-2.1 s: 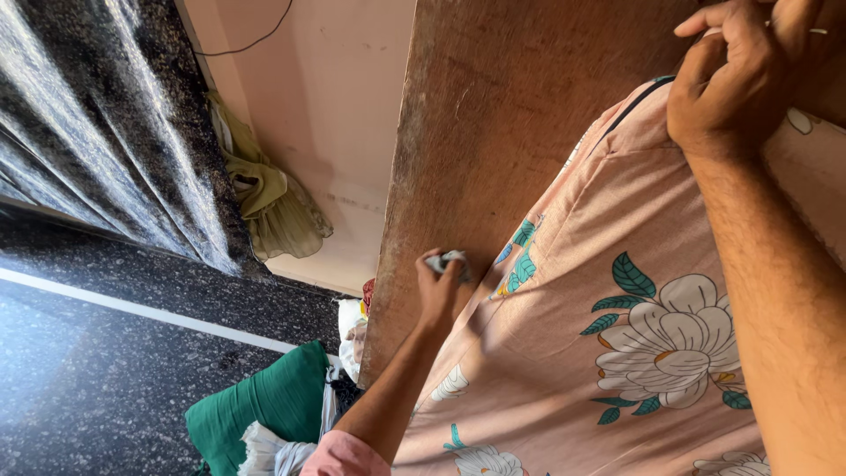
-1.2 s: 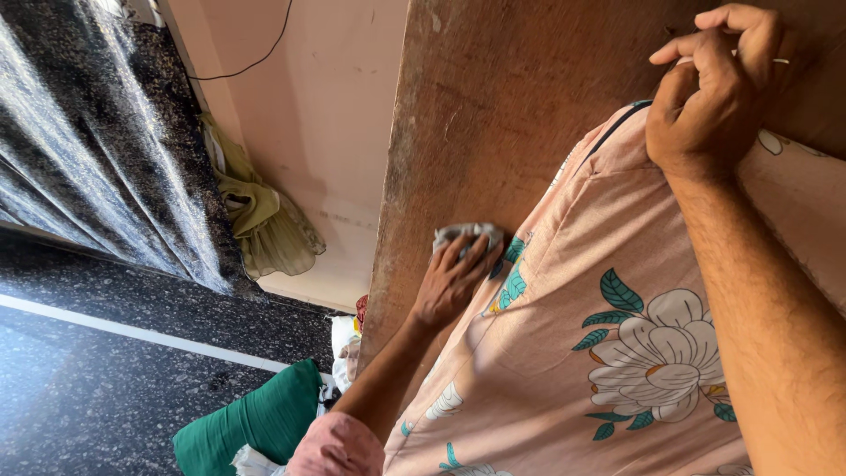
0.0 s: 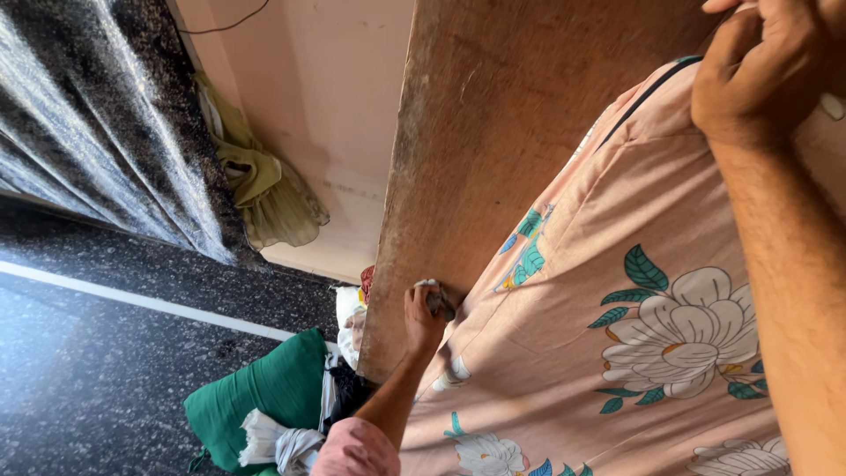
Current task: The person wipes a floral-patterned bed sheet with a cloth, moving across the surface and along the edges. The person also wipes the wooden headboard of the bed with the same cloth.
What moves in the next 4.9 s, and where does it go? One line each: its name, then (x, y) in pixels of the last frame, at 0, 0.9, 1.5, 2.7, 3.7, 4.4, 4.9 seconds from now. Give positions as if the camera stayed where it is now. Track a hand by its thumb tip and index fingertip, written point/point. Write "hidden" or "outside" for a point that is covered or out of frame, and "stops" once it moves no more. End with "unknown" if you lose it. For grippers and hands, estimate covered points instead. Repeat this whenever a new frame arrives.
grey wiping cloth: (435, 297) (545, 173) (686, 26) outside outside outside outside
left hand: (437, 310)/(433, 291) (557, 196)/(551, 163) (711, 32)/outside (588, 33)/outside (561, 19)/outside (556, 17)/outside (554, 10)/outside
right hand: (764, 27)/(719, 29) (737, 28)/(718, 18) (670, 83)/outside outside outside outside outside

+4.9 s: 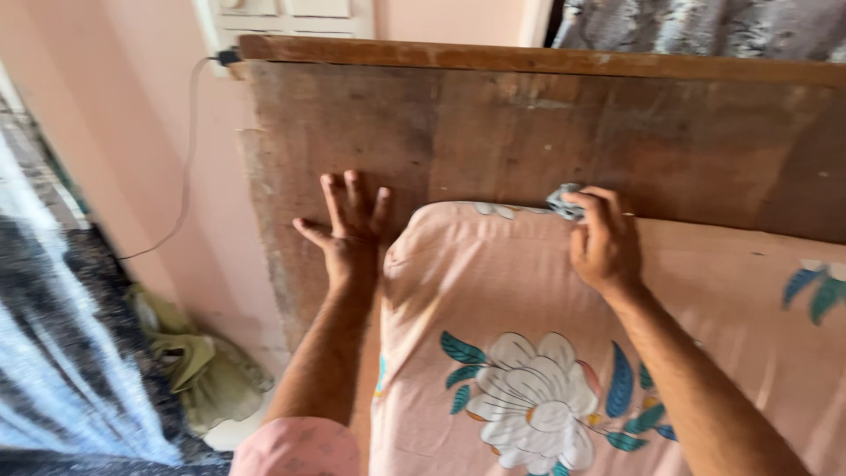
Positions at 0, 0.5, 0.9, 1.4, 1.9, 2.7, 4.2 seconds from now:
grey wiping cloth: (567, 202) (572, 209) (571, 206) (551, 191) (544, 134) (610, 177) (598, 191)
left hand: (364, 233)/(386, 186) (365, 245)/(396, 192) (365, 245)/(393, 191) (354, 232)/(380, 183) (355, 232)/(384, 179) (353, 234)/(381, 177) (347, 236)/(375, 179)
right hand: (587, 221)/(571, 195) (594, 227)/(578, 205) (591, 225)/(575, 202) (548, 202)/(544, 194) (546, 156)/(538, 132) (605, 190)/(604, 171) (591, 189)/(605, 170)

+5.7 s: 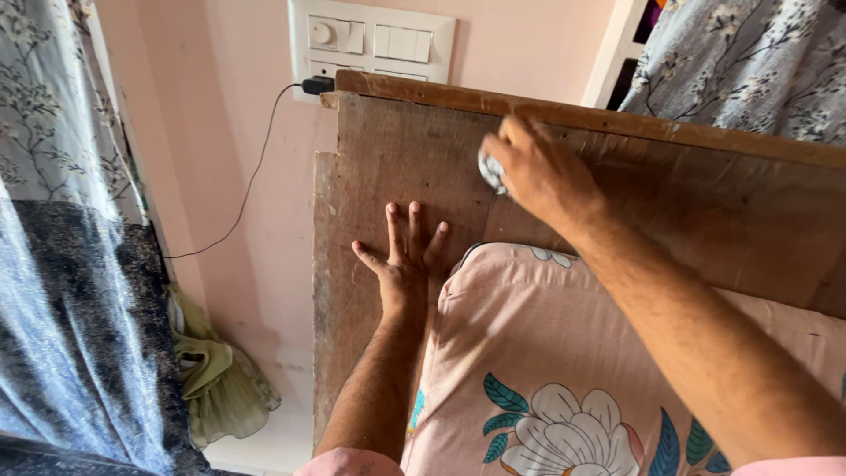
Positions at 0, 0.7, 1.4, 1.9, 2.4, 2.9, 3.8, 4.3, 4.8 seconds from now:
grey wiping cloth: (492, 169) (565, 154) (675, 205) (700, 255) (746, 278) (580, 260) (667, 299) (555, 375) (632, 358)
left hand: (418, 276)/(446, 221) (417, 267)/(452, 223) (420, 274)/(453, 223) (419, 274)/(452, 223) (423, 271)/(453, 221) (427, 271)/(454, 223) (428, 273)/(457, 227) (427, 269)/(457, 224) (444, 265)/(473, 222)
right hand: (492, 171)/(485, 157) (572, 177)/(542, 164) (659, 239)/(670, 214) (728, 266)/(702, 248) (750, 268)/(761, 262) (629, 266)/(599, 256) (670, 332)/(678, 304) (601, 376)/(583, 359) (670, 350)/(655, 330)

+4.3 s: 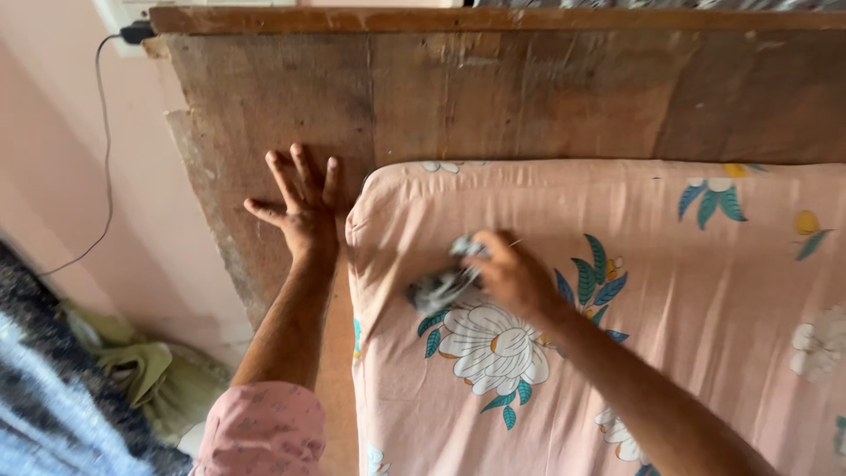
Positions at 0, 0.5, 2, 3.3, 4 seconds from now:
grey wiping cloth: (447, 275) (511, 245) (657, 160) (557, 165) (656, 156)
left hand: (317, 207)/(334, 155) (333, 199)/(349, 150) (459, 242)/(494, 171) (446, 249)/(472, 175) (444, 244)/(475, 174)
right hand: (486, 267)/(467, 255) (540, 231)/(525, 216) (690, 149)/(695, 120) (567, 179)/(556, 164) (644, 181)/(652, 157)

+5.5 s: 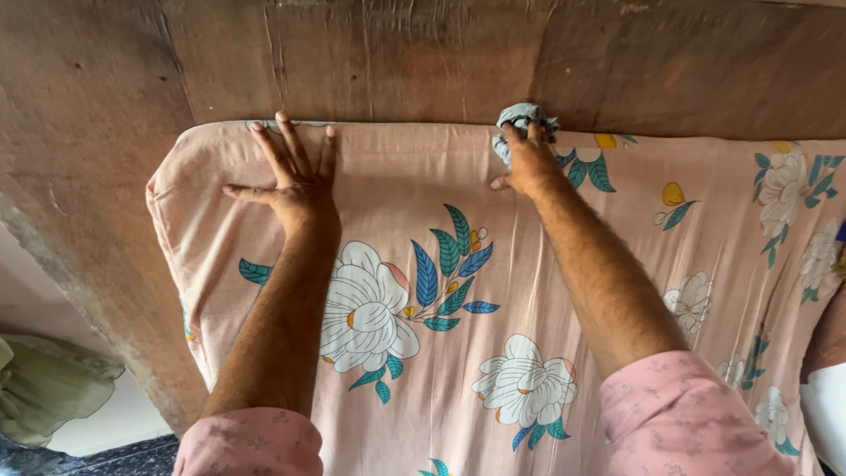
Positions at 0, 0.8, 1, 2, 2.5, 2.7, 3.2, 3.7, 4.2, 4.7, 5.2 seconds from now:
grey wiping cloth: (525, 128) (524, 110) (522, 107) (517, 109) (514, 112) (505, 105) (523, 101) (637, 60) (622, 47) outside (584, 92)
left hand: (313, 196)/(332, 124) (304, 160)/(332, 96) (307, 166)/(331, 97) (306, 169)/(329, 100) (378, 160)/(378, 98) (484, 207)/(479, 100) (478, 200)/(478, 99) (470, 187)/(483, 97) (466, 175)/(483, 96) (461, 179)/(479, 95) (493, 209)/(481, 92)
right hand: (492, 189)/(507, 122) (491, 172)/(507, 103) (486, 168)/(505, 98) (485, 169)/(501, 103) (485, 170)/(498, 108) (485, 132)/(490, 103) (529, 119)/(528, 94) (616, 85)/(639, 58) (614, 51)/(649, 17) outside (590, 97)/(587, 73)

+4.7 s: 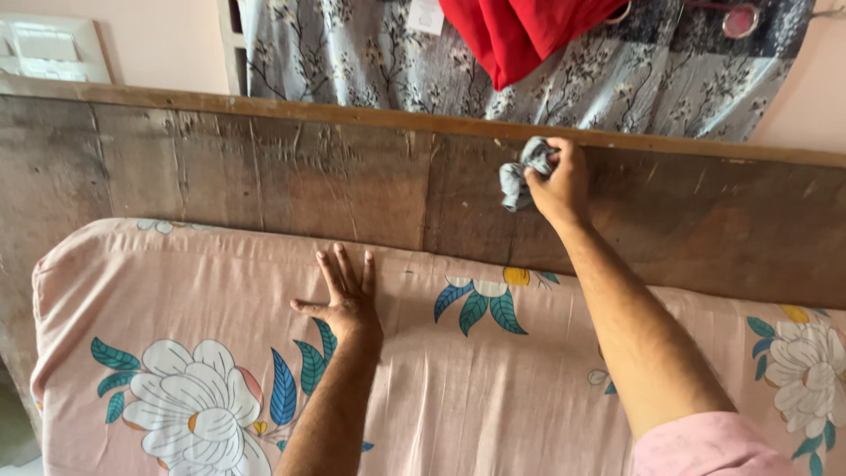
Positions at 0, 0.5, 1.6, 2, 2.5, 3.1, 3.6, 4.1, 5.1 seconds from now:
grey wiping cloth: (526, 171) (487, 249) (536, 267) (539, 270) (541, 278) (543, 278) (552, 284) (700, 279) (741, 289)
left hand: (355, 326)/(369, 252) (378, 359)/(364, 250) (381, 359)/(365, 249) (386, 360)/(370, 250) (389, 368)/(371, 257) (482, 357)/(485, 265) (528, 378)/(507, 272) (527, 375)/(507, 273) (526, 375)/(510, 278)
right hand: (522, 175)/(537, 151) (495, 253)/(486, 233) (531, 302)/(546, 249) (536, 306)/(551, 251) (542, 313)/(553, 256) (551, 316)/(558, 255) (558, 305)/(567, 266) (700, 290)/(717, 272) (761, 290)/(757, 273)

